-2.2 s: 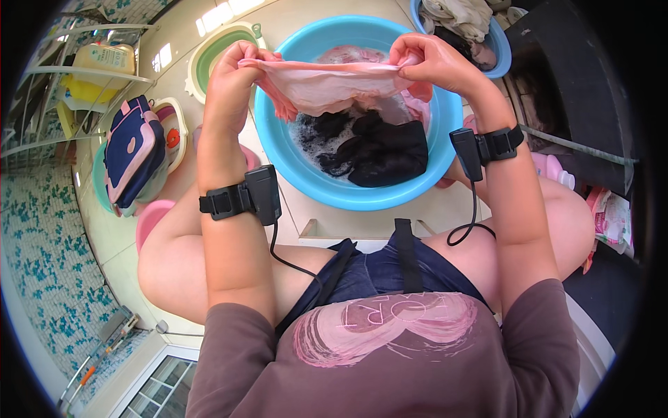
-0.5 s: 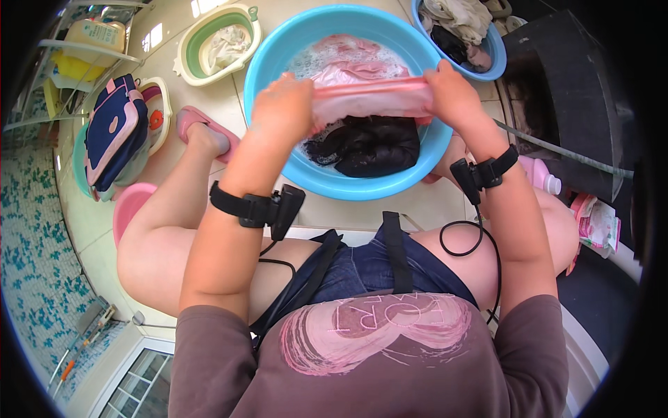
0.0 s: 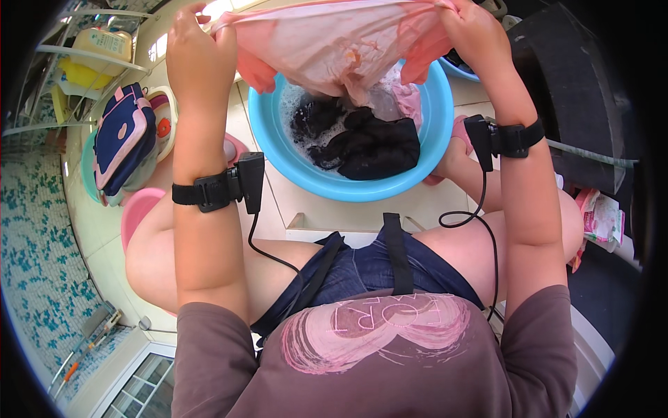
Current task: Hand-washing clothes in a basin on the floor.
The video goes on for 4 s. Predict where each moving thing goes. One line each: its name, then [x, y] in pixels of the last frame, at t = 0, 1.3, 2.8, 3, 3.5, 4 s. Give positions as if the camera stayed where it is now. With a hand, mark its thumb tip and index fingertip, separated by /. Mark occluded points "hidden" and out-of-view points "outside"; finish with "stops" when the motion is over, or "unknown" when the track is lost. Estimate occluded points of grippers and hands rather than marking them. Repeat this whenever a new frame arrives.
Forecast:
pale pink shirt with coral sleeves: [336, 44] [351, 19] [346, 73] [320, 84] [313, 81] [351, 81]
left hand: [229, 18]/[215, 4] [312, 43]/[308, 39] [323, 74]/[323, 75] [324, 69]/[312, 85] [325, 71]/[334, 79] [323, 62]/[345, 70]

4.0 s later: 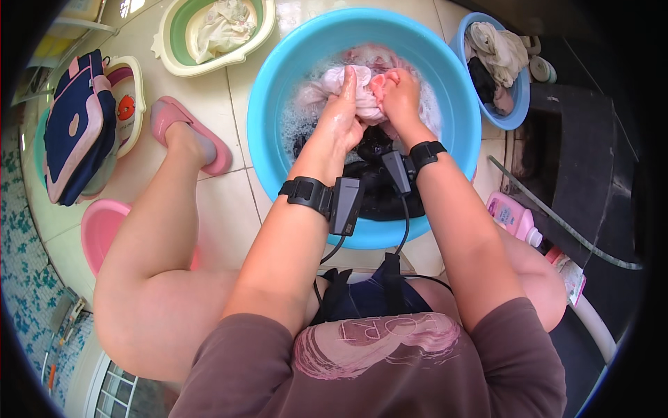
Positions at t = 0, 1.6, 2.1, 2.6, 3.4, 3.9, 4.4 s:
pale pink shirt with coral sleeves: [362, 92] [337, 98] [362, 92] [367, 87] [378, 104] [340, 93] [356, 99]
left hand: [337, 64]/[357, 76] [329, 65]/[317, 83] [347, 84]/[353, 72] [356, 81]/[348, 61] [324, 110]/[316, 76] [306, 76]/[321, 77] [336, 79]/[352, 81]
right hand: [375, 80]/[371, 76] [354, 102]/[358, 99] [362, 72]/[372, 75] [395, 96]/[405, 94] [407, 84]/[381, 71] [363, 85]/[365, 69] [355, 84]/[366, 83]

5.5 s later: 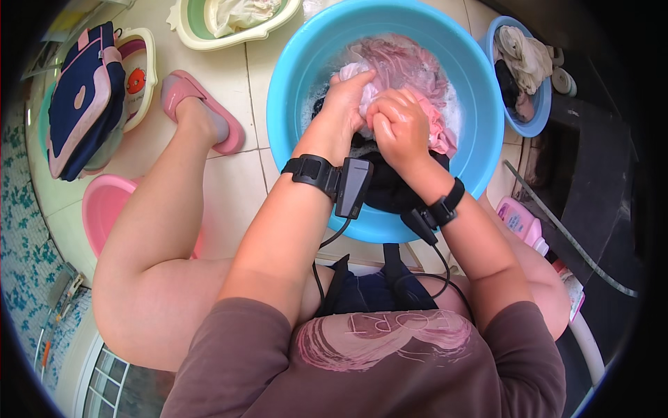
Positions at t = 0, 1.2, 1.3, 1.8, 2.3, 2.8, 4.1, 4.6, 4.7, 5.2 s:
pale pink shirt with coral sleeves: [371, 94] [477, 121] [502, 133] [477, 124] [388, 82] [366, 88] [388, 101] [364, 104] [380, 94] [371, 88]
left hand: [364, 61]/[363, 65] [476, 67]/[470, 82] [507, 57]/[499, 72] [483, 105]/[421, 27] [354, 74]/[344, 45] [346, 96]/[340, 87] [354, 44]/[341, 54] [355, 78]/[344, 68] [378, 41]/[360, 45] [355, 54]/[370, 62]
right hand: [381, 108]/[375, 113] [530, 105]/[504, 101] [572, 118]/[545, 102] [583, 102]/[560, 98] [408, 89]/[426, 55] [377, 108]/[378, 92] [435, 59]/[435, 58] [378, 83]/[382, 74] [389, 64]/[383, 65] [375, 76]/[381, 86]

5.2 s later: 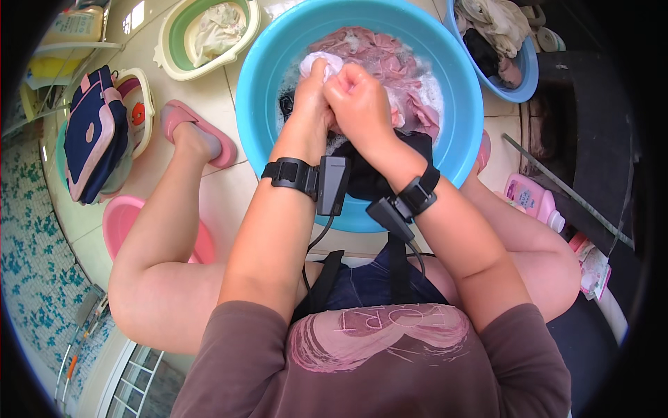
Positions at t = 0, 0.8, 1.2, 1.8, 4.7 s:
pale pink shirt with coral sleeves: [339, 84] [337, 77] [334, 82] [377, 22] [340, 78]
left hand: [320, 56]/[338, 60] [306, 50]/[333, 59] [320, 52]/[333, 52] outside [313, 40]/[348, 52]
right hand: [335, 71]/[345, 79] [322, 65]/[331, 60] [338, 61]/[346, 63] outside [329, 76]/[340, 80]

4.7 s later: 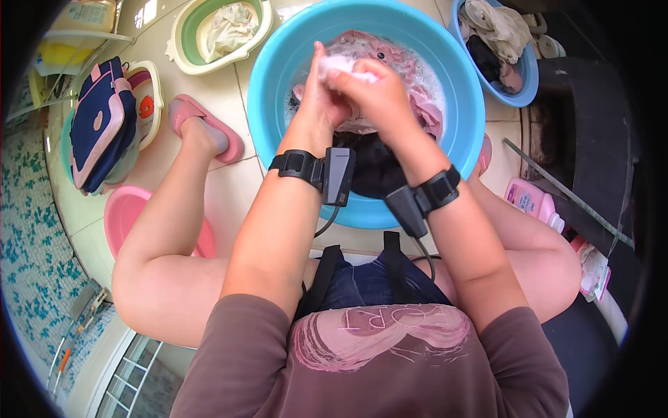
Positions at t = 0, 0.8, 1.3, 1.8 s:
pale pink shirt with coral sleeves: [347, 78] [340, 115] [336, 90] [363, 101]
left hand: [321, 41]/[354, 55] [323, 77]/[324, 79] [328, 63]/[347, 69] [339, 61]/[356, 81]
right hand: [337, 74]/[347, 79] [346, 95]/[347, 81] [327, 79]/[344, 77] [377, 63]/[383, 62]

